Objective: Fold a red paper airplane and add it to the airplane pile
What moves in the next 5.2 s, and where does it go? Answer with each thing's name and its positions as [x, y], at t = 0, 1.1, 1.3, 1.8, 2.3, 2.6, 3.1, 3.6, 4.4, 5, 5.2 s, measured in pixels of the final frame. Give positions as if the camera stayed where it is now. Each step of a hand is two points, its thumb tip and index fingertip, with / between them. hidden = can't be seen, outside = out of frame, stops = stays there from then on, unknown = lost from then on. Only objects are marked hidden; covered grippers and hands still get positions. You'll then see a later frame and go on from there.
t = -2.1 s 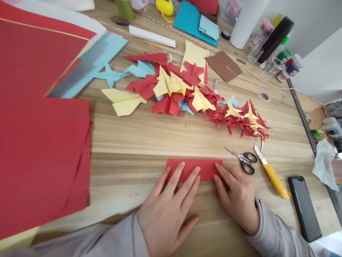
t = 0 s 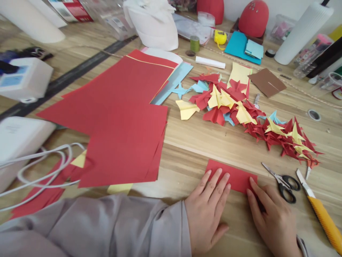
small folded red paper: [231, 177] [231, 181] [231, 185] [232, 185] [232, 185] [231, 185] stops
left hand: [231, 226]/[231, 186] [231, 227]/[231, 191] [229, 228]/[231, 195] [230, 229]/[231, 195] [230, 226]/[231, 194] [217, 209]/[222, 191] [216, 209]/[222, 191] [217, 226]/[224, 205] [219, 224]/[225, 205] [216, 216]/[226, 201] [209, 198]/[216, 187]

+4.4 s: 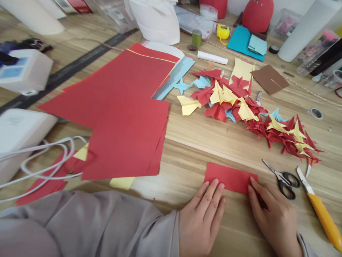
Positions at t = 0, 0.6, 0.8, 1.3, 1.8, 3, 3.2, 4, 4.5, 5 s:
small folded red paper: [231, 178] [232, 179] [231, 178] [232, 179] [232, 178] [231, 178] [231, 179] [232, 178] [239, 179] [240, 178]
left hand: [219, 218]/[225, 200] [217, 210]/[226, 196] [210, 193]/[217, 183] [211, 195]/[219, 193] [210, 198]/[219, 186] [211, 190]/[223, 182] [211, 191]/[223, 181] [212, 192]/[224, 182] [236, 187]/[226, 184] [237, 186]/[243, 182]
right hand: [250, 190]/[249, 181] [250, 189]/[248, 181] [250, 189]/[248, 182] [250, 190]/[248, 182] [250, 190]/[248, 182] [251, 189]/[248, 181] [251, 190]/[248, 181] [250, 189]/[248, 181] [251, 185]/[249, 189] [252, 185]/[248, 188]

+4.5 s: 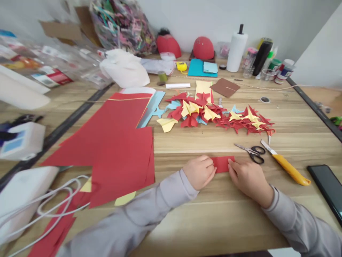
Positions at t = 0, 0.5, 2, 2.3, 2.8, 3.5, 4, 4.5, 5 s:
left hand: [217, 169]/[212, 171] [220, 169]/[226, 166] [202, 172]/[212, 165] [212, 171]/[214, 164] [212, 165]/[212, 162] [212, 169]/[213, 154] [212, 169]/[214, 154] [213, 168]/[214, 156] [212, 168]/[214, 157]
right hand: [230, 164]/[232, 170] [231, 164]/[232, 169] [225, 184]/[225, 185] [222, 182]/[221, 180] [221, 181]/[220, 179] [222, 180]/[220, 178] [221, 180]/[220, 178] [221, 181]/[218, 163] [219, 183]/[220, 156]

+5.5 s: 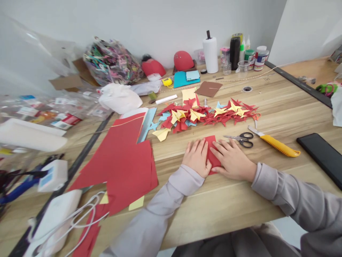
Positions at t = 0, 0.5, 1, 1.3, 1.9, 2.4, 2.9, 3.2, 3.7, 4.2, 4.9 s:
small folded red paper: [212, 153] [212, 154] [211, 152] [212, 151] [212, 153] [212, 152] [208, 142] [205, 137] [208, 147] [209, 142] [210, 141]
left hand: [207, 160]/[208, 143] [208, 157]/[207, 142] [209, 161]/[208, 150] [209, 156]/[208, 146] [208, 155]/[208, 146] [213, 170]/[212, 161] [218, 174]/[216, 169] [219, 174]/[217, 170] [204, 155]/[206, 155] [205, 140]/[207, 137] [207, 142]/[208, 138]
right hand: [212, 170]/[210, 149] [212, 170]/[211, 150] [212, 171]/[211, 150] [212, 169]/[211, 149] [212, 169]/[211, 148] [212, 161]/[209, 149] [202, 150]/[206, 142] [200, 143]/[205, 136] [204, 146]/[206, 138] [206, 145]/[207, 142] [207, 150]/[207, 143]

